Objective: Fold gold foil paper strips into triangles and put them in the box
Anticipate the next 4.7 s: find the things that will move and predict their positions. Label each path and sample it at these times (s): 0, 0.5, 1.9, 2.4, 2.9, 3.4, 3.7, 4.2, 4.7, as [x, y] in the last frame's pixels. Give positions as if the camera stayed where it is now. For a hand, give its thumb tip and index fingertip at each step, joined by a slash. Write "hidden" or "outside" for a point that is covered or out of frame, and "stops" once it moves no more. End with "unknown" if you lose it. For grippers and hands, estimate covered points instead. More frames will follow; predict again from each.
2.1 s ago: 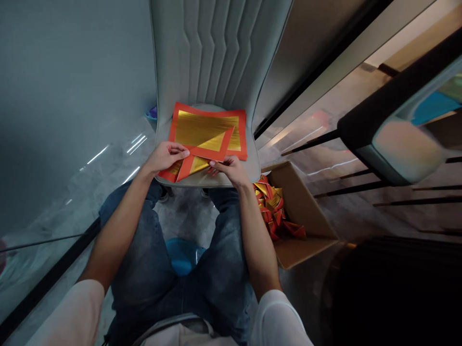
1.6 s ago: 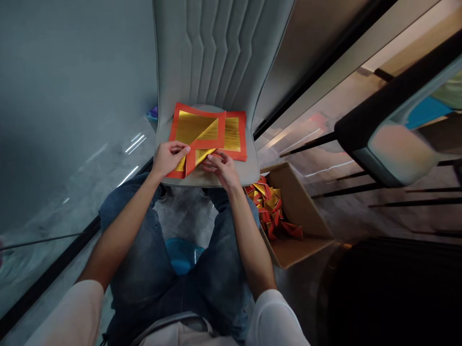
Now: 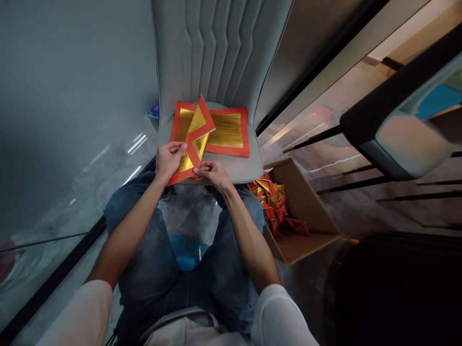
red and gold foil folded paper: [193, 144] [196, 145] [201, 156] [200, 157] [199, 158] [192, 160] [193, 160] [191, 160] [197, 167]
left hand: [187, 144]/[185, 145] [190, 148]/[187, 148] [196, 157]/[193, 157] [197, 157]/[192, 157] [194, 158]/[188, 157] [187, 159]/[181, 157] [189, 160]/[182, 157] [186, 158]/[182, 156] [194, 175]/[191, 173]
right hand: [191, 171]/[197, 170] [199, 161]/[201, 166] [212, 149]/[214, 156] [214, 146]/[217, 153] [216, 147]/[219, 148] [211, 157]/[215, 156] [210, 159]/[216, 156] [214, 161]/[215, 157] [213, 170]/[210, 168]

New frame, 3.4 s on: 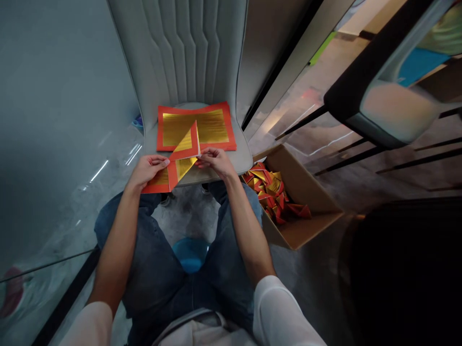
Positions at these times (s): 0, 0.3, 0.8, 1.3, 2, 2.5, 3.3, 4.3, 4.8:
red and gold foil folded paper: [178, 162] [179, 162] [176, 163] [182, 168] [183, 170] [184, 174] [178, 170] [187, 166] [184, 173]
left hand: [172, 162]/[168, 161] [174, 162]/[169, 161] [171, 161]/[168, 160] [181, 177]/[179, 175] [181, 177]/[180, 175] [181, 179]/[180, 178] [175, 167]/[172, 166] [182, 171]/[188, 174] [171, 171]/[178, 174]
right hand: [195, 157]/[200, 155] [195, 158]/[201, 155] [196, 160]/[199, 156] [193, 168]/[194, 166] [195, 165]/[200, 156] [199, 171]/[199, 167] [207, 168]/[208, 160] [202, 184]/[199, 169] [209, 193]/[191, 177]

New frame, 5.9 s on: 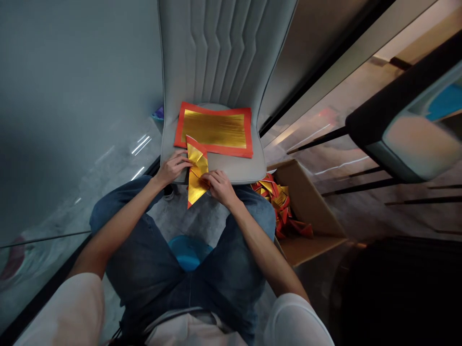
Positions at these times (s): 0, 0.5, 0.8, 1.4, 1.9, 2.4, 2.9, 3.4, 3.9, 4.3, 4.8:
red and gold foil folded paper: [197, 170] [196, 170] [197, 166] [196, 169] [196, 169] [196, 168] [198, 161] [197, 154] [197, 153] stops
left hand: [186, 163]/[193, 167] [186, 178]/[194, 173] [188, 171]/[195, 171] [185, 180]/[193, 177] [185, 180]/[193, 178] [186, 176]/[195, 172] [190, 167]/[197, 159] [188, 166]/[195, 160] [185, 175]/[195, 169] [185, 173]/[194, 171] [184, 170]/[190, 167]
right hand: [210, 182]/[199, 178] [203, 186]/[197, 181] [206, 180]/[199, 178] [201, 189]/[195, 183] [204, 187]/[198, 184] [205, 184]/[204, 187] [208, 180]/[206, 183] [207, 172]/[203, 170] [201, 174]/[201, 170] [201, 173]/[203, 173] [200, 171]/[205, 172]

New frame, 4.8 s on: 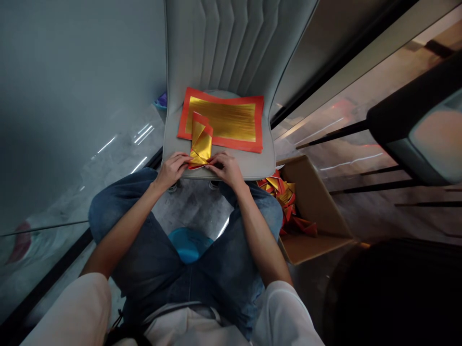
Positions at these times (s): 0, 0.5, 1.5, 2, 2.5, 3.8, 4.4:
left hand: [187, 164]/[193, 161] [192, 161]/[191, 152] [195, 154]/[193, 151] [195, 157]/[195, 152] [195, 157]/[198, 150] [192, 160]/[197, 150] [193, 163]/[196, 153]
right hand: [204, 165]/[209, 167] [204, 163]/[208, 163] [205, 160]/[202, 155] [205, 161]/[201, 156] [205, 160]/[200, 156] [186, 182]/[191, 161] [192, 186]/[191, 165]

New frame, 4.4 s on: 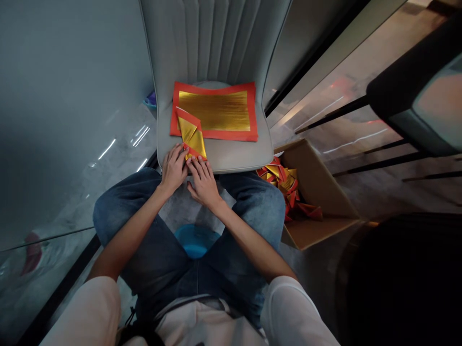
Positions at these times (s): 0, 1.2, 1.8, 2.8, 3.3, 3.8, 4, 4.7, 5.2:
red and gold foil folded paper: [192, 136] [192, 137] [191, 138] [192, 137] [192, 137] [192, 138] [193, 138] [194, 123] [211, 122]
left hand: [188, 159]/[190, 150] [189, 160]/[191, 150] [187, 158]/[189, 150] [187, 158]/[189, 151] [188, 159]/[182, 154] [190, 159]/[185, 157] [189, 157]/[185, 157] [190, 146]/[188, 139] [196, 147]/[194, 142]

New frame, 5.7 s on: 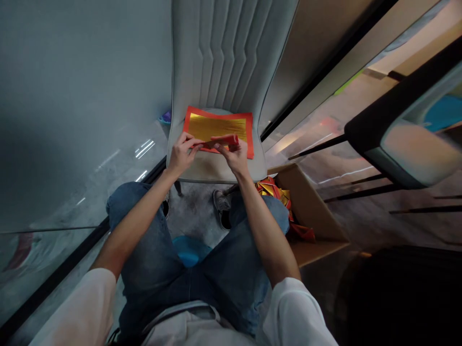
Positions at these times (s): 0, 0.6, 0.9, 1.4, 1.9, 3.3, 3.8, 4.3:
red and gold foil folded paper: [219, 143] [204, 155] [200, 157] [199, 158] [198, 155] stops
left hand: [201, 143]/[202, 142] [191, 154]/[198, 149] [194, 171]/[203, 165] [189, 171]/[196, 169] [188, 172]/[194, 170] [192, 168]/[189, 162] [193, 162]/[188, 156] [198, 170]/[197, 159]
right hand: [213, 142]/[214, 140] [208, 172]/[203, 163] [208, 169]/[201, 164] [204, 172]/[204, 170] [202, 173]/[202, 171] [204, 169]/[204, 166] [202, 164]/[202, 163] [201, 164]/[203, 161]

